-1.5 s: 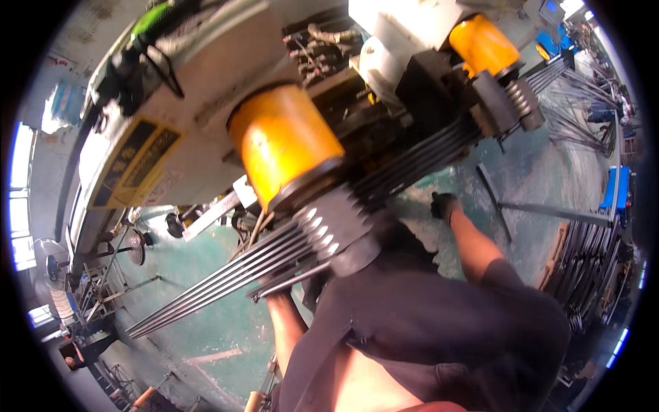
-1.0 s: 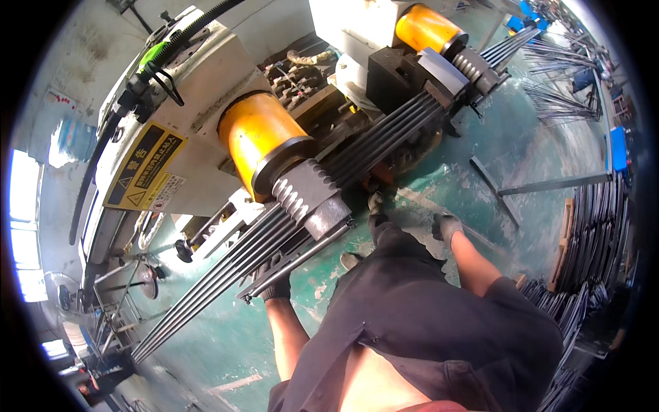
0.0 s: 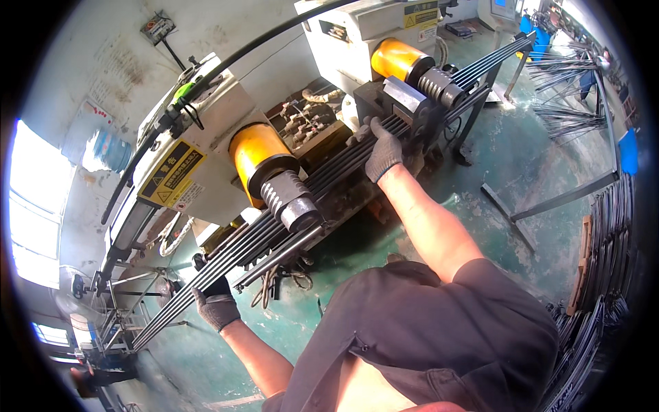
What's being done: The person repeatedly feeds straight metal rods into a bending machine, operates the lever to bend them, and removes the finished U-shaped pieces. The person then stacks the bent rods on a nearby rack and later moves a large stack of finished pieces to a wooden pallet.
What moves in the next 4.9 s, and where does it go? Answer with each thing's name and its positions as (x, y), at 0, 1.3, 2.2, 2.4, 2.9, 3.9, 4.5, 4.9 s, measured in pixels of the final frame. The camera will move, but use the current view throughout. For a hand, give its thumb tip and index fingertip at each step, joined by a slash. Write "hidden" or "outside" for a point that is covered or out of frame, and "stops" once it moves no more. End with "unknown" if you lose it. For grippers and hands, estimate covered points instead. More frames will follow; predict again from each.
bundle of dark metal rods: (340, 167) (350, 160) (351, 160) (350, 160) (351, 160) (359, 162) (351, 177) (399, 263)
left hand: (190, 287)/(198, 270) (174, 74)/(158, 67) (159, 51)/(145, 37) (155, 57)/(140, 42) (142, 59)/(137, 57) (170, 124)/(171, 116) (168, 146)/(160, 140) outside/(248, 402)
right hand: (374, 118)/(368, 122) (367, 130)/(370, 124) (367, 133)/(370, 125) (367, 134)/(370, 125) (367, 133)/(369, 127) (376, 143)/(370, 139) (375, 141)/(372, 134) (414, 165)/(405, 174)

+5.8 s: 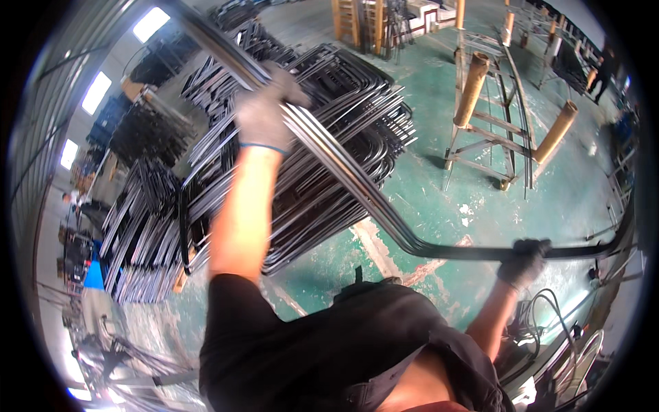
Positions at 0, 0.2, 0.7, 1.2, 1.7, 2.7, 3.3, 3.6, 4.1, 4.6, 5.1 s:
bundle of dark metal rods: (499, 253) (372, 214) (179, 235) (164, 178) (185, 171) (234, 139) hidden hidden hidden hidden hidden
bundle of dark metal rods: (521, 103) (521, 103) (521, 103) (521, 103) (521, 103) (521, 103) (521, 103) (524, 112) (527, 107) (529, 121) (533, 214)
left hand: (284, 69)/(286, 72) (160, 67)/(166, 71) (142, 46)/(143, 39) (226, 100)/(230, 92) (256, 122)/(256, 118) (287, 106)/(286, 100) (420, 66)/(420, 65) (480, 111)/(483, 110) (499, 135)/(497, 137) (516, 156)/(517, 162) (535, 176)/(533, 180)
right hand: (549, 241)/(540, 246) (539, 191)/(540, 187) (291, 165)/(292, 178) (239, 215)/(248, 215) (252, 237)/(255, 233) (322, 160)/(318, 158) (508, 163)/(514, 162) (523, 172)/(533, 177) (515, 175)/(518, 184) (491, 295)/(492, 304) (473, 332)/(473, 332)

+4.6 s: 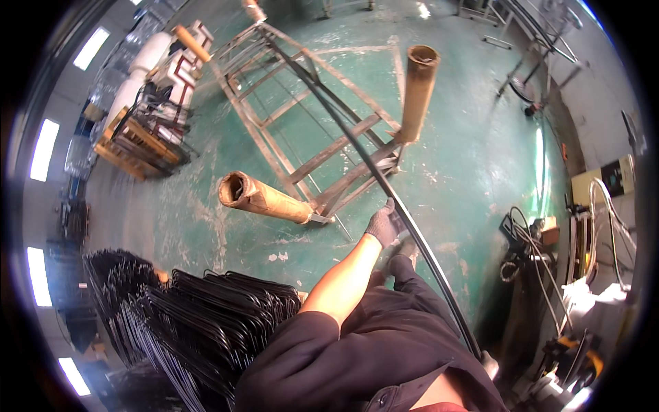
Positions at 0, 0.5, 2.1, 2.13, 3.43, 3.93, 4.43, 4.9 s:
bundle of dark metal rods: (379, 177) (480, 322) hidden hidden hidden (580, 359) (609, 324) (616, 312)
left hand: (392, 201)/(400, 207) (442, 246)/(444, 253) (611, 250)/(610, 257) (612, 245)/(611, 251) (598, 279)/(596, 281) (589, 293)/(588, 289) (585, 149)/(584, 156) (575, 123)/(576, 122)
right hand: (474, 354)/(479, 358) (480, 378)/(481, 375) (545, 407)/(546, 403) (544, 408)/(545, 404) (550, 397)/(546, 396) (543, 410)/(538, 406) (504, 403)/(509, 404) (466, 393)/(469, 395)

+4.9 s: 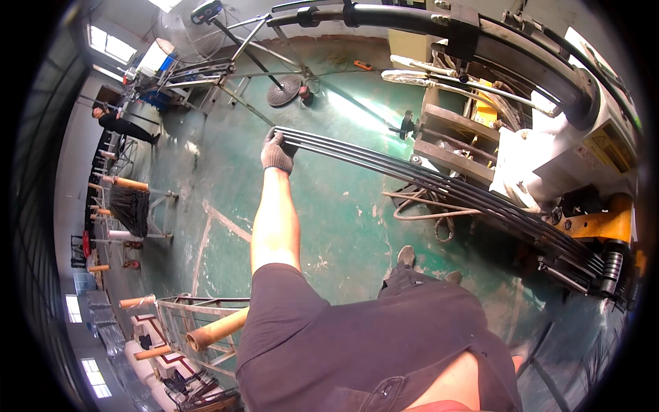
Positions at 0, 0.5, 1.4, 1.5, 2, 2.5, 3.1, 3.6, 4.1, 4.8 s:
bundle of dark metal rods: (556, 239) (594, 262) (594, 272) (596, 270) (606, 255) (606, 255) (606, 255) (614, 263) stops
left hand: (275, 133)/(276, 128) (258, 137)/(270, 132) (480, 244)/(483, 239) (488, 243)/(491, 239) (479, 242)/(486, 239) (449, 212)/(462, 208) (569, 216)/(557, 198) unknown
right hand: (509, 352)/(519, 344) (533, 320)/(524, 325) (563, 293)/(559, 297) (559, 300)/(556, 304) (532, 341)/(527, 344) (551, 319)/(546, 321) (576, 310)/(573, 308) (611, 279)/(607, 275) (622, 259)/(618, 254) (611, 246)/(612, 239)

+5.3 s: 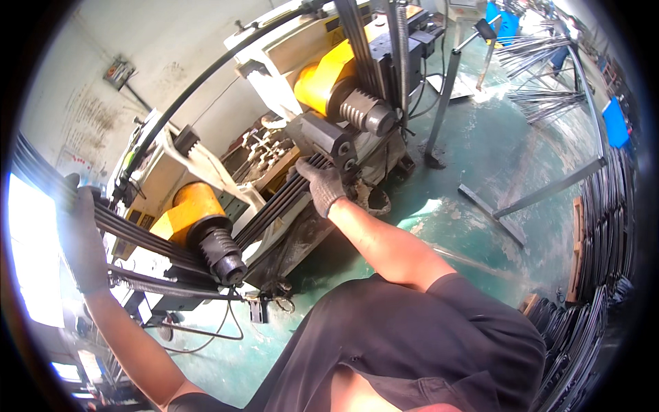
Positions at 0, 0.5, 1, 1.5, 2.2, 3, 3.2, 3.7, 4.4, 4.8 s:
bundle of dark metal rods: (280, 204) (279, 211) (281, 210) (283, 211) (298, 286) outside outside outside hidden hidden
left hand: (83, 189)/(81, 175) (80, 207)/(76, 195) (96, 215)/(95, 205) (102, 212)/(103, 202) (103, 337)/(113, 335) unknown
right hand: (302, 162)/(302, 164) (302, 168)/(301, 170) (307, 167)/(310, 165) (308, 169)/(308, 168) (343, 192)/(333, 205) (287, 383)/(291, 385) outside outside unknown

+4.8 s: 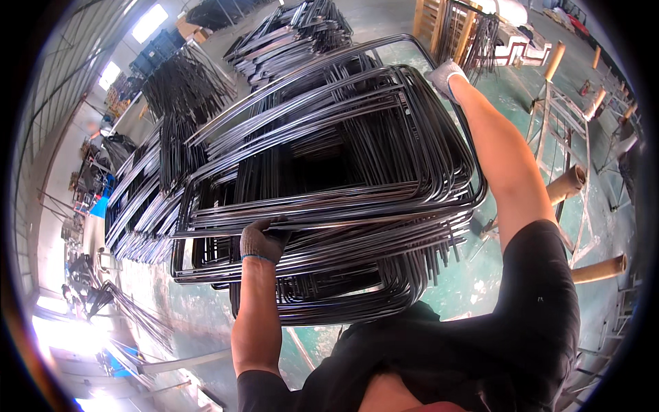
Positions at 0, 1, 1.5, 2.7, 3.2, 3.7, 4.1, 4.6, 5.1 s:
bundle of dark metal rods: (460, 113) (433, 98) stops
left hand: (281, 221)/(284, 218) (267, 360)/(264, 354) (278, 404)/(277, 400) (204, 339)/(207, 335) (186, 302)/(190, 300) (184, 264)/(181, 257) (221, 264)/(218, 247) (275, 262)/(272, 246) (324, 240)/(320, 223)
right hand: (425, 74)/(435, 84) (331, 230)/(317, 199) (336, 304)/(320, 276) (305, 307)/(302, 283) (265, 317)/(273, 292) (240, 303)/(258, 291) (286, 300)/(302, 294) (310, 290)/(322, 289) (327, 326)/(338, 316)

